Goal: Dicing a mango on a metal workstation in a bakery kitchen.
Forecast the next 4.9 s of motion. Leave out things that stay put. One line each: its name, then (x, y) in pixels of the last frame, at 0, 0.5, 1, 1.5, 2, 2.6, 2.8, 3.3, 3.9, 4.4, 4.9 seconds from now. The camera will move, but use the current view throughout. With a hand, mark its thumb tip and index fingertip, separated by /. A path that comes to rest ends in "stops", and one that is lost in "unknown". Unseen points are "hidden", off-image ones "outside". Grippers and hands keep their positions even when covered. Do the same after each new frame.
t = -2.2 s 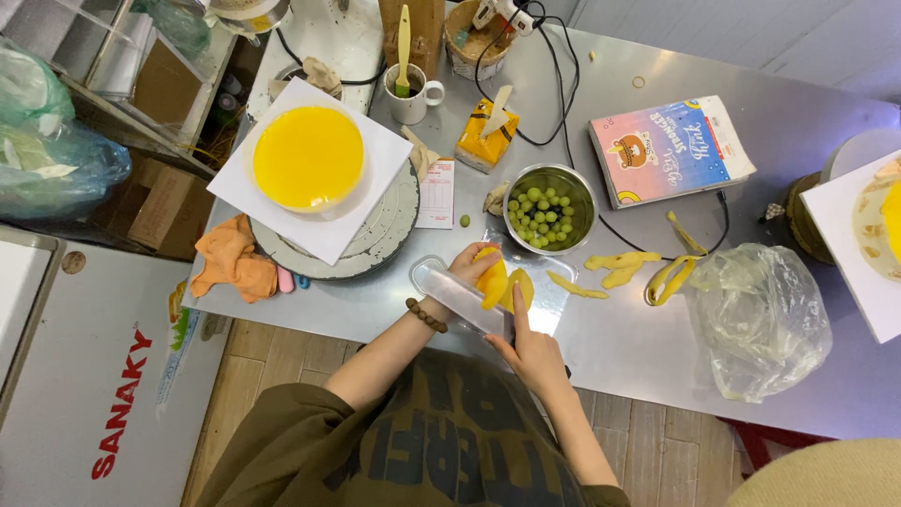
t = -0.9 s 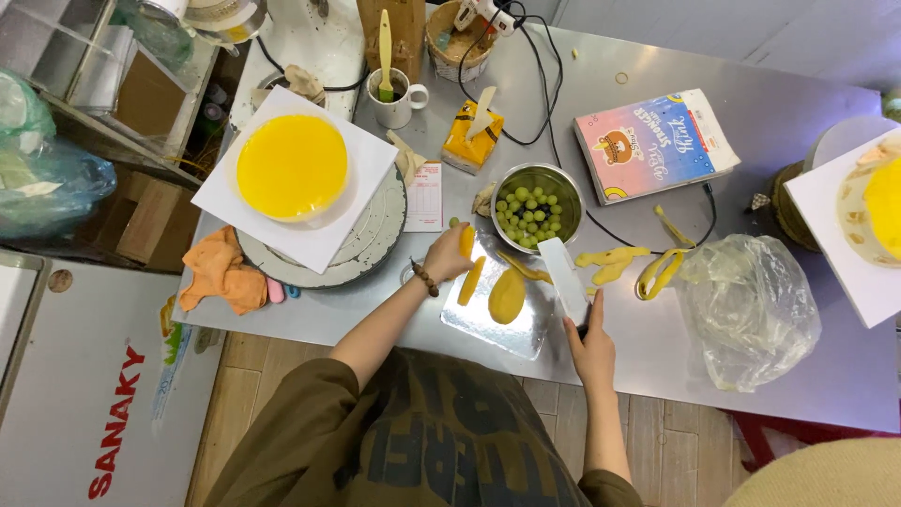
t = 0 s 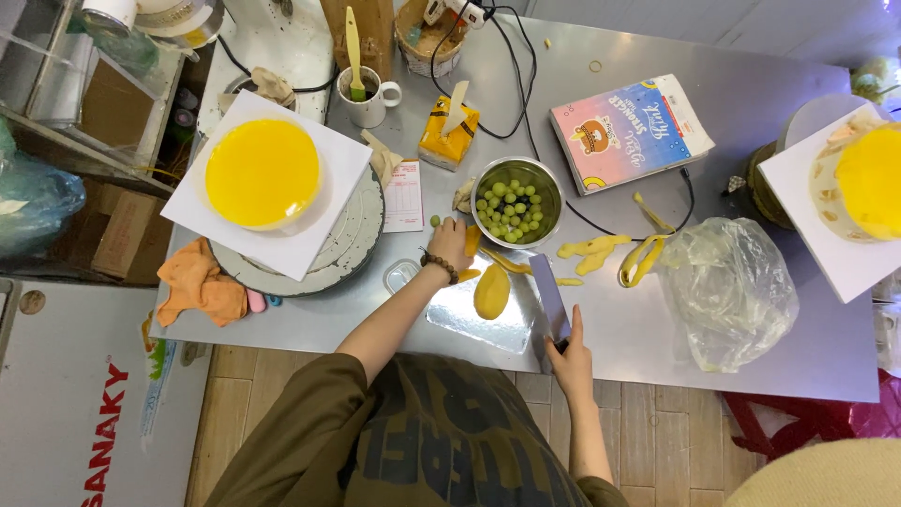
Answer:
black-handled cleaver knife: (550, 301) (538, 313) (514, 310) (507, 302) (507, 293) (502, 290) (502, 288) (501, 293) stops
left hand: (470, 257)/(462, 230) (490, 314)/(509, 284) (495, 332)/(504, 300) (493, 329)/(500, 300) (497, 326)/(498, 299) (499, 325)/(497, 299) (500, 320)/(497, 296) (499, 319)/(489, 288) (502, 318)/(492, 286) (498, 312)/(489, 286) (498, 311)/(490, 286)
right hand: (549, 342)/(577, 307) (542, 345)/(541, 337) (520, 344)/(521, 342) (514, 335)/(515, 340) (516, 327)/(517, 334) (511, 323)/(513, 328) (510, 318)/(513, 325) (508, 327)/(512, 333) (507, 326)/(512, 331) (510, 333)/(512, 334) (503, 333)/(508, 329)

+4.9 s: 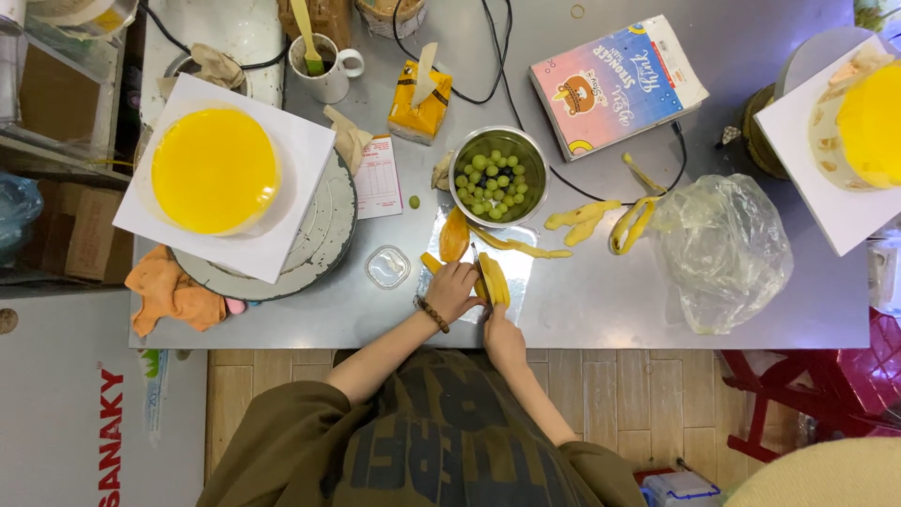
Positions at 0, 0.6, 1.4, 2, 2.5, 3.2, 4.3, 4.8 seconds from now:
black-handled cleaver knife: (483, 283) (494, 271) (591, 308) (553, 304) (525, 294) (529, 292) (533, 294) (522, 300)
left hand: (485, 300)/(475, 276) (479, 280)/(475, 270) (508, 282)/(526, 269) (499, 286)/(516, 257) (475, 290)/(496, 255) (484, 276)/(498, 259) (493, 296)/(505, 267) (498, 292)/(507, 266)
right hand: (492, 320)/(497, 315) (513, 318)/(522, 310) (588, 343)/(607, 339) (554, 341)/(555, 338) (526, 329)/(527, 325) (536, 325)/(538, 319) (526, 345)/(542, 310) (521, 350)/(532, 314)

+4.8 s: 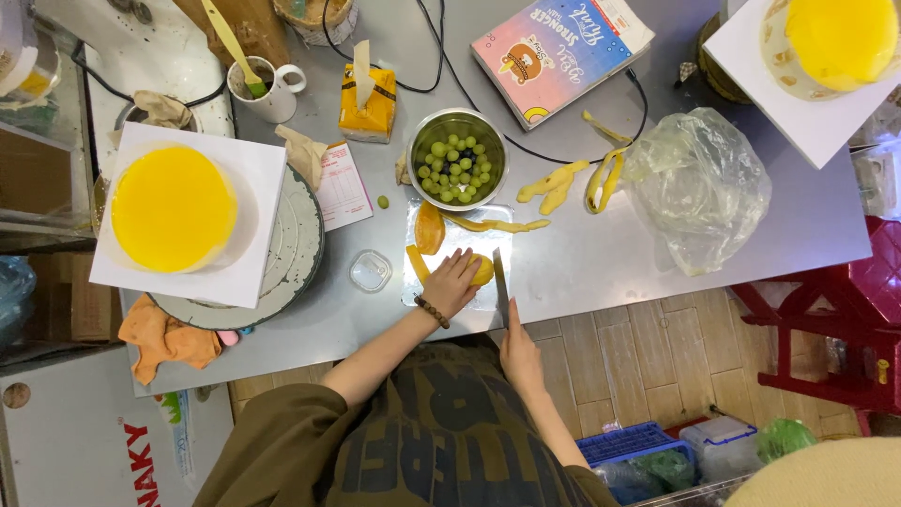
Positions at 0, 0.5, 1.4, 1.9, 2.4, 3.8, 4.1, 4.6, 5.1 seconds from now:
black-handled cleaver knife: (501, 287) (505, 283) (483, 270) (479, 266) (476, 269) (472, 276) (467, 267) (475, 281) (470, 284)
left hand: (479, 283)/(482, 256) (476, 286)/(479, 256) (476, 285)/(475, 258) (475, 286)/(472, 257) (466, 285)/(464, 258) (466, 282)/(462, 260) (466, 282)/(462, 262) (464, 288)/(458, 270) (465, 283)/(459, 269)
right hand: (509, 336)/(514, 299) (509, 331)/(516, 296) (497, 321)/(494, 281) (492, 311)/(489, 271) (492, 321)/(488, 280) (490, 330)/(485, 290) (483, 315)/(478, 276) (490, 331)/(486, 293) (486, 335)/(480, 296)

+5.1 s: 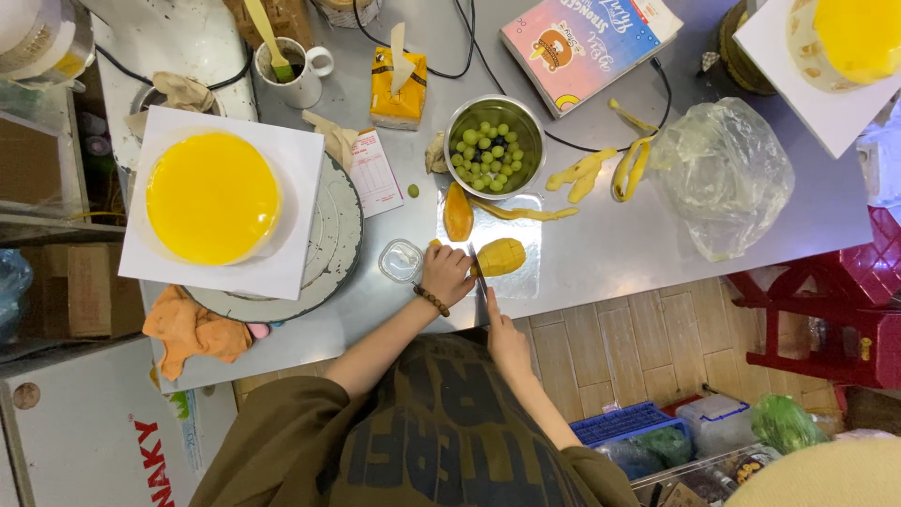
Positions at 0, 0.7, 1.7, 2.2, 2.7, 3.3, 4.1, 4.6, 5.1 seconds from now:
black-handled cleaver knife: (480, 277) (492, 292) (504, 297) (476, 305) (471, 300) (469, 291) (453, 289) (448, 279) (441, 284)
narrow mango slice: (435, 245) (435, 245) (435, 245) (452, 299) (448, 291) (441, 291) (438, 284) stops
left hand: (475, 276)/(470, 262) (456, 251)/(457, 244) (426, 272)/(440, 251) (442, 299)/(431, 285) (444, 300)/(439, 283) (445, 298)/(436, 280) (444, 293)/(428, 276) stops
right hand: (495, 329)/(490, 290) (508, 338)/(504, 301) (521, 335)/(518, 310) (503, 344)/(495, 311) (499, 344)/(485, 311) (492, 334)/(481, 298) (476, 331)/(466, 296) (469, 317)/(462, 282) (468, 322)/(455, 286)

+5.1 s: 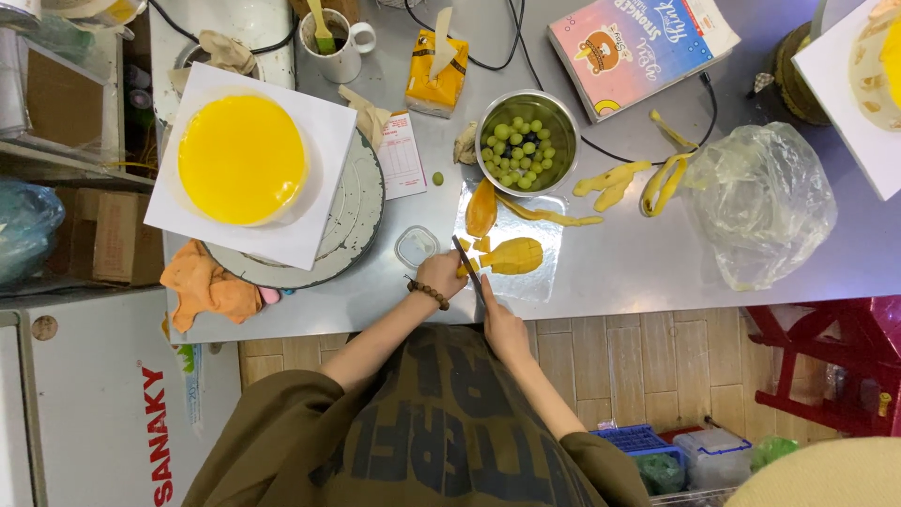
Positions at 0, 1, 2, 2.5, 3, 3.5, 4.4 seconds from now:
black-handled cleaver knife: (469, 270) (558, 277) (575, 284) (580, 283) (503, 298) (519, 286) (505, 301)
narrow mango slice: (467, 266) (478, 256) hidden hidden (487, 245) stops
thin curved mango strip: (524, 211) (524, 211) (524, 211) (536, 210) (469, 239) (449, 299) (481, 274)
left hand: (464, 277)/(454, 267) (466, 264)/(461, 240) (496, 227)/(496, 209) (524, 215)/(525, 212) (469, 239)/(471, 221) (447, 299)/(457, 285) (472, 284)/(475, 265)
right hand: (491, 311)/(483, 274) (561, 318)/(571, 287) (572, 324)/(584, 298) (577, 325)/(590, 298) (531, 335)/(524, 314) (548, 293)/(542, 285) (532, 352)/(524, 312)

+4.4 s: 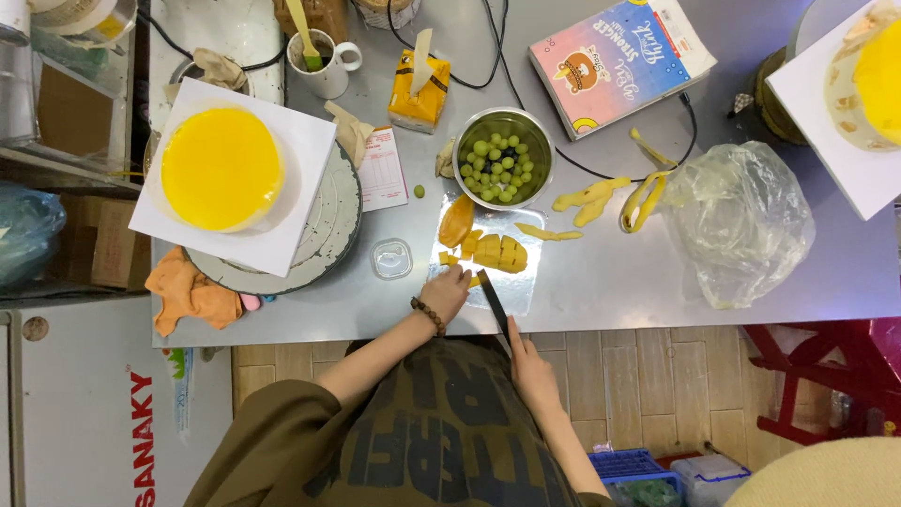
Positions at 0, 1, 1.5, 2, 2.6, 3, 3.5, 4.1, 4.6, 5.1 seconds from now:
black-handled cleaver knife: (494, 306) (494, 299) (491, 295) (480, 295) (481, 291) (482, 289) (498, 292) (580, 288) (632, 277) (602, 270)
thin curved mango strip: (473, 280) (483, 275) (483, 276) (479, 277) (477, 276) (478, 276) (494, 272) (494, 272) hidden hidden
left hand: (465, 290)/(467, 271) (471, 281)/(472, 276) (470, 289)/(471, 276) (460, 291)/(455, 282) (463, 294)/(457, 280) (465, 289)/(455, 281) (468, 275)/(458, 277) (464, 230)/(445, 210) (511, 249)/(508, 235) (583, 228)/(585, 210)
right hand: (520, 358)/(512, 317) (518, 352)/(509, 312) (516, 345)/(508, 306) (508, 342)/(496, 304) (507, 336)/(496, 301) (509, 339)/(498, 302) (519, 341)/(511, 305) (576, 326)/(612, 304) (604, 295)/(648, 290) (702, 304)/(767, 303)

